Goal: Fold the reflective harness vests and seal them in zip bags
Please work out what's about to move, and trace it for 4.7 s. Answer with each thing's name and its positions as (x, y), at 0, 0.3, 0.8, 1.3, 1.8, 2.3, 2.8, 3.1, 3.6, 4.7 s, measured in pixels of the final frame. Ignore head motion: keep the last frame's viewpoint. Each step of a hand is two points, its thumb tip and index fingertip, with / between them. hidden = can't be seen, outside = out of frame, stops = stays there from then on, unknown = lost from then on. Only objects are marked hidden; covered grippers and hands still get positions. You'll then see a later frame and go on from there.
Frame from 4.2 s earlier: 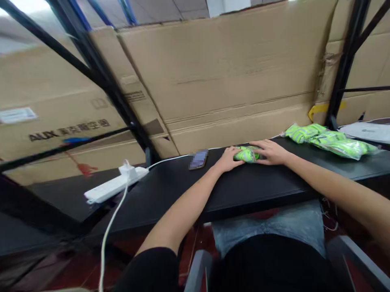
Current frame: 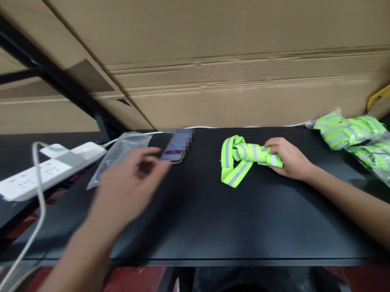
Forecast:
neon green reflective harness vest: (249, 157) (252, 156) (250, 157) (240, 130) (248, 159) (243, 165) (248, 158) (247, 159) (251, 171) (242, 184)
left hand: (162, 165)/(156, 153) (242, 169)/(245, 147) (240, 176)/(229, 138) (231, 124)/(223, 117) (241, 165)/(241, 153) (240, 180)/(232, 170) (239, 183)/(243, 166) (245, 186)/(249, 159) (240, 207)/(248, 176) (207, 190)/(209, 166)
right hand: (268, 161)/(267, 158) (267, 177)/(266, 167) (262, 166)/(264, 147) (261, 148)/(253, 152) (256, 168)/(262, 157) (257, 184)/(260, 168) (273, 183)/(268, 166) (254, 179)/(259, 171) (264, 216)/(258, 187) (284, 178)/(284, 158)

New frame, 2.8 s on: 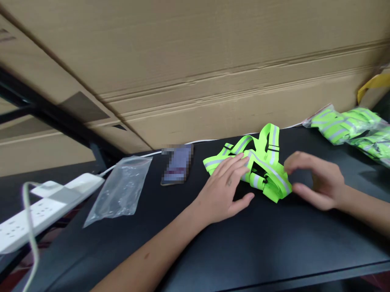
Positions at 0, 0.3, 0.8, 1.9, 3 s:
neon green reflective harness vest: (256, 165) (254, 166) (262, 179) (255, 193) (261, 191)
left hand: (251, 193)/(253, 174) (258, 195)/(257, 166) (257, 219)/(260, 185) (220, 205)/(217, 179) (228, 134)/(226, 131)
right hand: (289, 189)/(280, 171) (266, 186)/(269, 177) (284, 225)/(271, 194) (297, 181)/(293, 160) (266, 139)/(269, 134)

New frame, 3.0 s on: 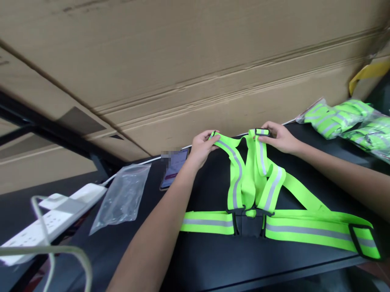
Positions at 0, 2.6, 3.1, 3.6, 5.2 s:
neon green reflective harness vest: (256, 191) (262, 193) (265, 193) (263, 195) (270, 198)
left hand: (221, 136)/(219, 134) (219, 270)/(220, 231) (243, 157)/(230, 146) (243, 156)/(236, 150) unknown

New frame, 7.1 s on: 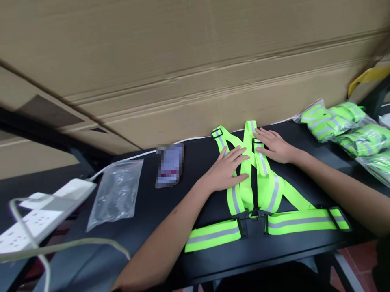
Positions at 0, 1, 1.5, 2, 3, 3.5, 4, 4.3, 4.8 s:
left hand: (249, 175)/(251, 158) (247, 173)/(247, 154) (211, 241)/(209, 203) (281, 245)/(280, 207) (258, 238)/(258, 209) (245, 236)/(248, 227) (250, 240)/(247, 221) (244, 234)/(242, 216) (227, 241)/(224, 217)
right hand: (256, 150)/(251, 135) (256, 149)/(256, 130) (314, 191)/(303, 169) (340, 230)/(335, 205) (273, 233)/(268, 230) (269, 235)/(259, 229) (263, 240)/(253, 227) (265, 236)/(254, 230) (268, 237)/(249, 229)

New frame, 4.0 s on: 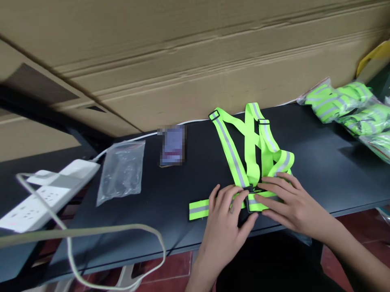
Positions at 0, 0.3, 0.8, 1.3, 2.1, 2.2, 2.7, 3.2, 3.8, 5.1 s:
left hand: (252, 210)/(250, 194) (247, 205)/(245, 189) (230, 212)/(228, 191) (209, 217)/(206, 204) (259, 207)/(265, 202) (261, 207)/(265, 202) (265, 203)/(268, 192) (269, 208)/(271, 193) (268, 209)/(270, 194) (264, 217)/(272, 204)
right hand: (264, 210)/(255, 199) (267, 206)/(257, 200) (270, 207)/(252, 200) (259, 210)/(251, 201) (283, 209)/(281, 215) (292, 205)/(290, 205) (267, 131)/(277, 144) (261, 119)/(266, 122) (255, 125)/(251, 117) (252, 112)/(261, 111)

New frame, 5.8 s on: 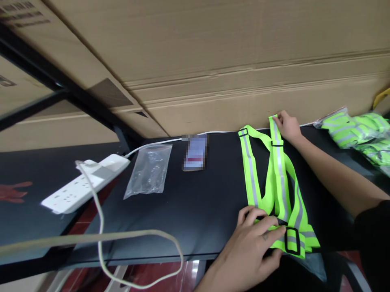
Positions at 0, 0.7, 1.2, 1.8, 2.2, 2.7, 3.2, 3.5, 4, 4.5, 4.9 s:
neon green reflective harness vest: (273, 188) (272, 186) (275, 188) (274, 188) (274, 187) (274, 186) (276, 190) (274, 202) (267, 193) stops
left hand: (282, 249)/(289, 233) (282, 246)/(289, 232) (282, 246)/(289, 233) (283, 247)/(290, 233) (283, 244)/(289, 230) (281, 241)/(288, 228) (269, 252)/(280, 235) (253, 262)/(267, 254) (256, 218)/(256, 208) (290, 246)/(272, 220) (286, 239)/(282, 212)
right hand: (273, 118)/(276, 119) (267, 133)/(278, 135) (275, 127)/(274, 125) (280, 128)/(273, 128) (302, 210)/(294, 199) (309, 249)/(292, 233) (308, 248)/(294, 245) (320, 273)/(298, 258) (289, 212)/(289, 216) (286, 213)/(285, 212) (296, 199)/(310, 178)

